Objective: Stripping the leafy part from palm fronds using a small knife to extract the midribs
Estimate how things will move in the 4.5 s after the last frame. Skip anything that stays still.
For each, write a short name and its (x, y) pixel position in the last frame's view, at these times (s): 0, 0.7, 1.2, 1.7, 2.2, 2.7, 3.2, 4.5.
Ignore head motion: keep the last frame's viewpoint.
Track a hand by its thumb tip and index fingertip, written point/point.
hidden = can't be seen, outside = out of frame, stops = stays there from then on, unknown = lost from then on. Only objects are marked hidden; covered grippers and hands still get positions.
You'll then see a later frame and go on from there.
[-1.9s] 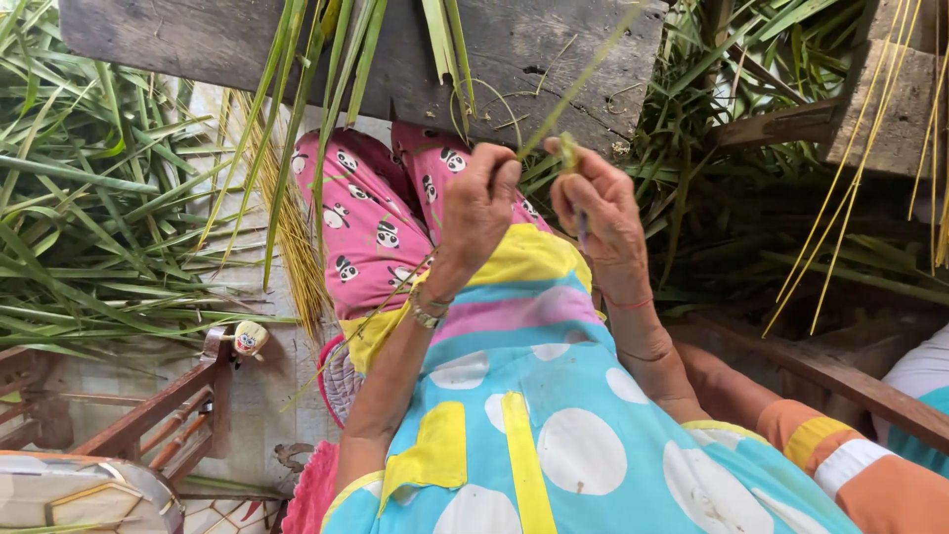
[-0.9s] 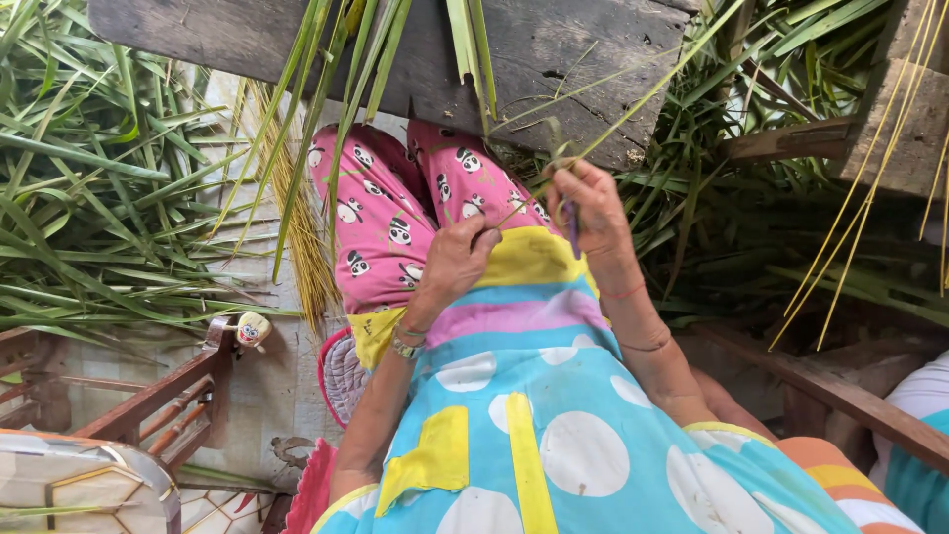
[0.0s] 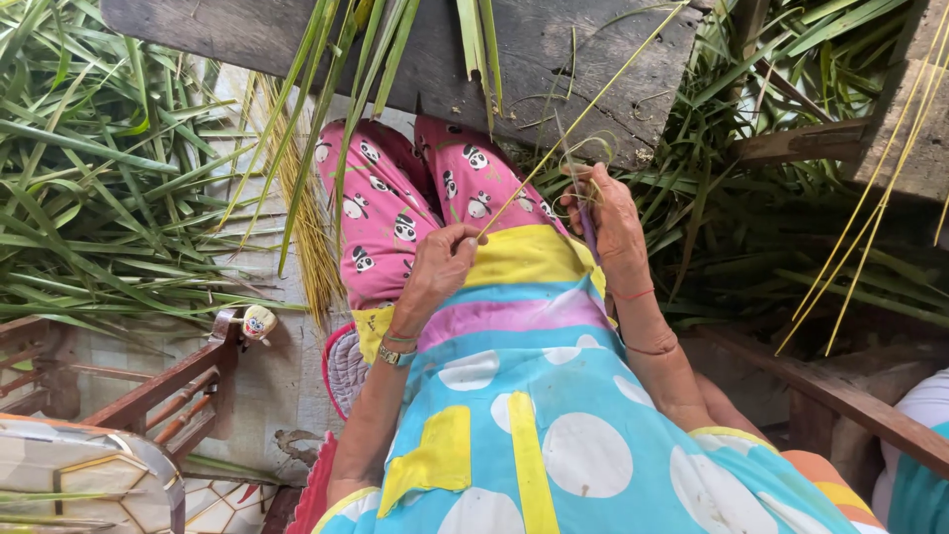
small knife with purple handle: (575, 185) (556, 196) (540, 213) (533, 210) (529, 204) (527, 204) (529, 200) (521, 187)
palm leaflet midrib: (581, 116) (594, 108) (591, 107) (588, 100) (583, 98) (575, 94) (558, 120) (532, 141)
left hand: (472, 245)/(485, 240) (523, 203)/(527, 200) (525, 195)/(525, 192) (523, 195)/(522, 193) (520, 194)/(521, 190) (512, 210)/(516, 212) (485, 249)/(489, 254) (466, 250)/(472, 255)
right hand: (598, 164)/(567, 168) (551, 192)/(547, 171) (537, 211)/(528, 187) (531, 208)/(526, 186) (520, 206)/(520, 189) (520, 204)/(519, 189) (525, 196)/(523, 182) (518, 188)/(516, 184)

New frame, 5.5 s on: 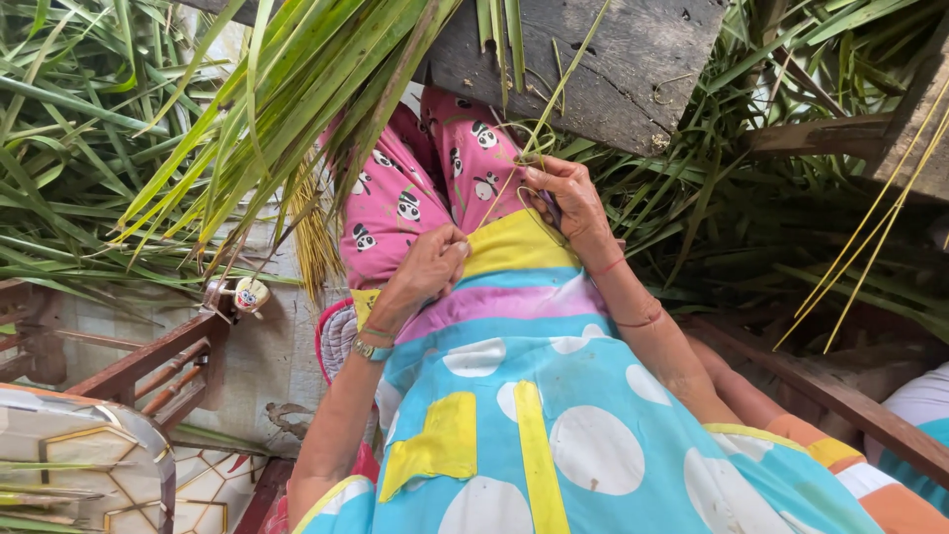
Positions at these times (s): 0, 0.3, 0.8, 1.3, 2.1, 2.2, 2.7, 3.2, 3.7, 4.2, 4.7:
small knife with purple handle: (531, 172) (527, 180) (528, 182) (533, 179) (534, 173) (534, 171) (535, 170) (536, 171) (536, 163) (552, 158) (673, 206)
palm leaflet midrib: (534, 136) (538, 132) (518, 160) (524, 155) (499, 211) (494, 215) (493, 218) (454, 266) (422, 305) (427, 297) (471, 223)
left hand: (463, 246)/(472, 248) (510, 182)/(513, 182) (473, 237)/(484, 239) (509, 181)/(513, 185) (478, 246)/(483, 250) (481, 240)/(485, 241) (500, 213)/(505, 216) (476, 260)/(480, 263) (465, 302)/(468, 308) (428, 302)/(441, 304) (460, 254)/(468, 259)
right hand: (523, 171)/(519, 160) (524, 175)/(519, 161) (520, 181)/(515, 166) (525, 175)/(522, 161) (529, 173)/(524, 157) (530, 168)/(525, 153) (531, 173)/(526, 156) (531, 173)/(525, 156) (537, 165)/(528, 153) (550, 159)/(549, 151) (613, 183)/(652, 165)

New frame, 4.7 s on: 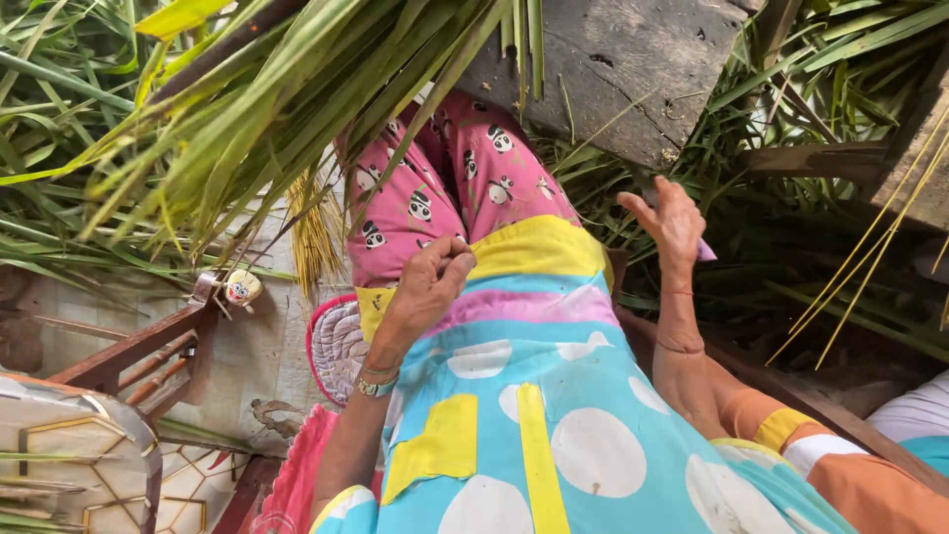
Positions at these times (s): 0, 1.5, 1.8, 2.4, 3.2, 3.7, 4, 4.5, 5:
small knife with purple handle: (676, 220) (567, 191) (689, 152) (555, 219) (601, 182) (552, 223) (585, 189) (668, 160) (554, 219)
palm leaflet midrib: (482, 227) (619, 137) (665, 141) (653, 131) (642, 138) (656, 128) (641, 131) (635, 153) (644, 124)
left hand: (469, 257)/(476, 262) (535, 216)/(544, 221) (492, 242)/(499, 245) (538, 212)/(549, 222) (526, 238)/(532, 245) (538, 218)/(545, 219) (520, 234)/(523, 242) (451, 270)/(455, 281) (531, 219)/(538, 233)
right hand: (619, 195)/(657, 178) (563, 209)/(560, 185) (679, 141)/(681, 120) (548, 225)/(549, 203) (598, 192)/(592, 173) (547, 230)/(552, 214) (574, 203)/(575, 182) (667, 142)/(659, 129) (549, 222)/(552, 214)

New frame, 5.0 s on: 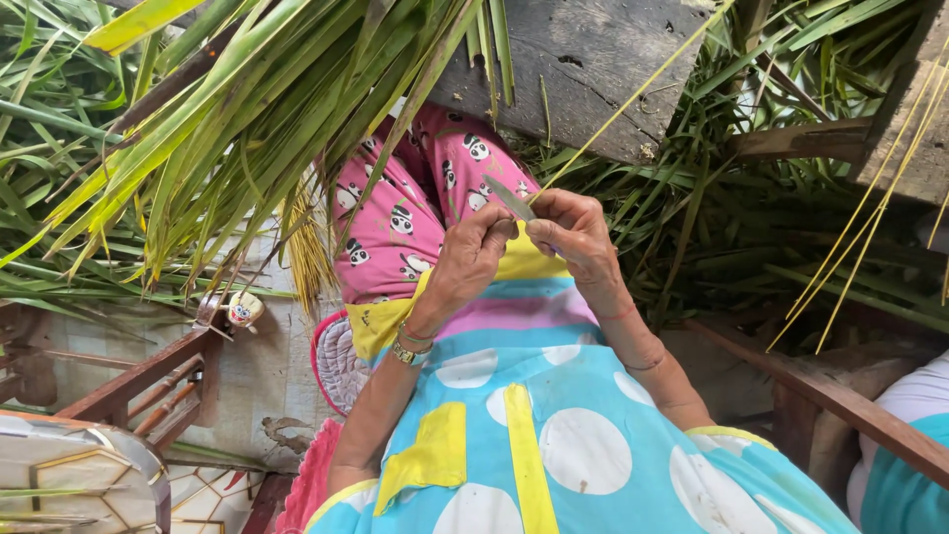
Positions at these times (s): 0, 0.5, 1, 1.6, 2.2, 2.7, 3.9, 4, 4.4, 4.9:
small knife with purple handle: (531, 220) (551, 181) (605, 151) (524, 212) (579, 162) (595, 153) (574, 96) stops
palm leaflet midrib: (611, 119) (590, 128) (587, 154) (601, 126) (595, 134) (601, 117) (569, 102) (567, 101) (559, 111) (554, 117)
left hand: (509, 222)/(516, 235) (492, 248)/(498, 259) (437, 287)/(445, 299) (490, 239)/(491, 241) (456, 280)/(460, 286) (413, 304)/(420, 308) (414, 248)/(407, 267) stops
right hand: (526, 223)/(528, 215) (540, 200)/(542, 182) (601, 156)/(592, 143) (517, 219)/(517, 209) (573, 169)/(569, 158) (587, 138)/(582, 126) (565, 94)/(567, 107) stops

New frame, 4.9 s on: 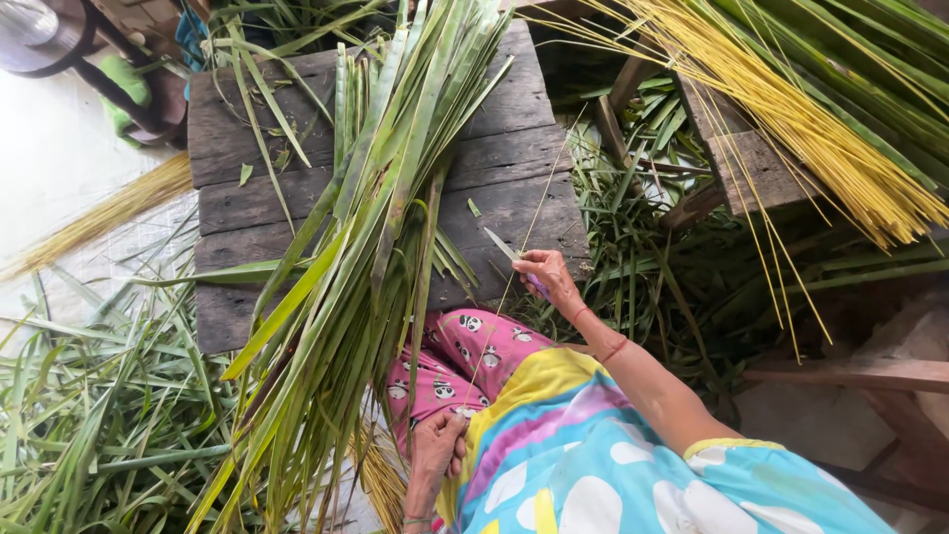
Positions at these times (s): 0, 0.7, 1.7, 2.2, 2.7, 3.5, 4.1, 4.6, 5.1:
small knife with purple handle: (519, 263) (520, 264) (516, 351) (519, 318) (536, 292) (511, 348) (543, 295) (526, 334) (534, 323)
palm leaflet midrib: (510, 279) (514, 276) (518, 259) (509, 279) (512, 300) (498, 317) (509, 320) (503, 327) (508, 337)
left hand: (464, 414)/(465, 432) (465, 411)/(466, 434) (482, 365)/(490, 362) (471, 394)/(482, 394) (458, 421)/(466, 421) (480, 376)/(491, 379) (467, 404)/(478, 408) (499, 349)/(505, 348) (497, 368)/(506, 373)
right hand: (512, 262)/(518, 270) (514, 264)/(518, 269) (511, 355)/(494, 336) (519, 324)/(496, 304) (536, 294)/(512, 273) (509, 353)/(485, 328) (541, 296)/(518, 274) (529, 340)/(504, 315) (538, 327)/(510, 306)

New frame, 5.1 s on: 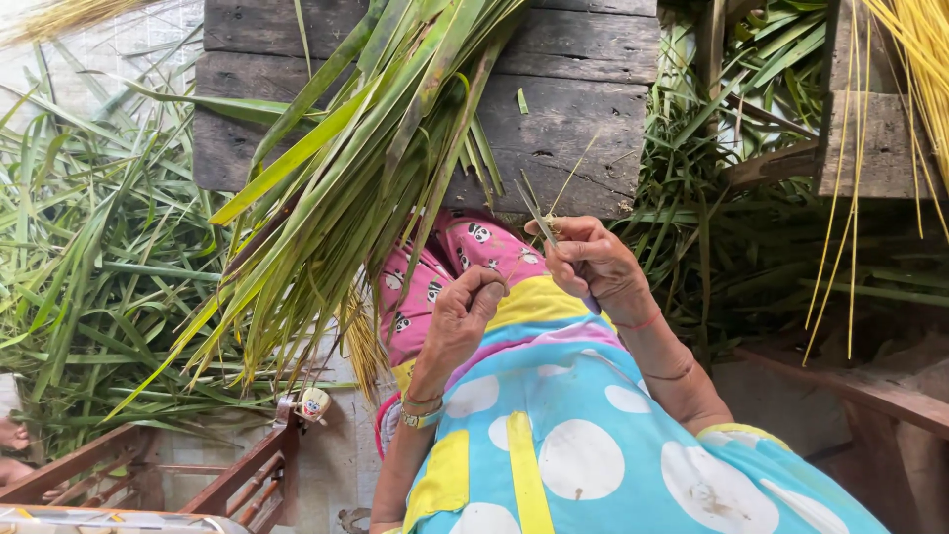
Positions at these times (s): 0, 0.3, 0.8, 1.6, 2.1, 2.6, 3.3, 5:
small knife with purple handle: (555, 245) (594, 214) (647, 195) (575, 233) (613, 213) (640, 193) (601, 218) (622, 171)
palm leaflet midrib: (522, 252) (515, 263) (495, 263) (543, 237) (537, 250) (501, 253) (526, 249) (513, 265)
left hand: (501, 281)/(509, 289) (495, 289)/(502, 298) (488, 267)/(498, 276) (527, 254)/(531, 266) (515, 276)/(517, 288) (492, 265)/(498, 275) (520, 259)/(530, 264) (495, 288)/(504, 296)
right hand: (558, 251)/(534, 219) (592, 210)/(572, 178) (639, 169)/(630, 140) (575, 240)/(560, 205) (612, 202)/(599, 164) (638, 171)/(629, 141) (597, 206)/(580, 178) (616, 155)/(615, 145)

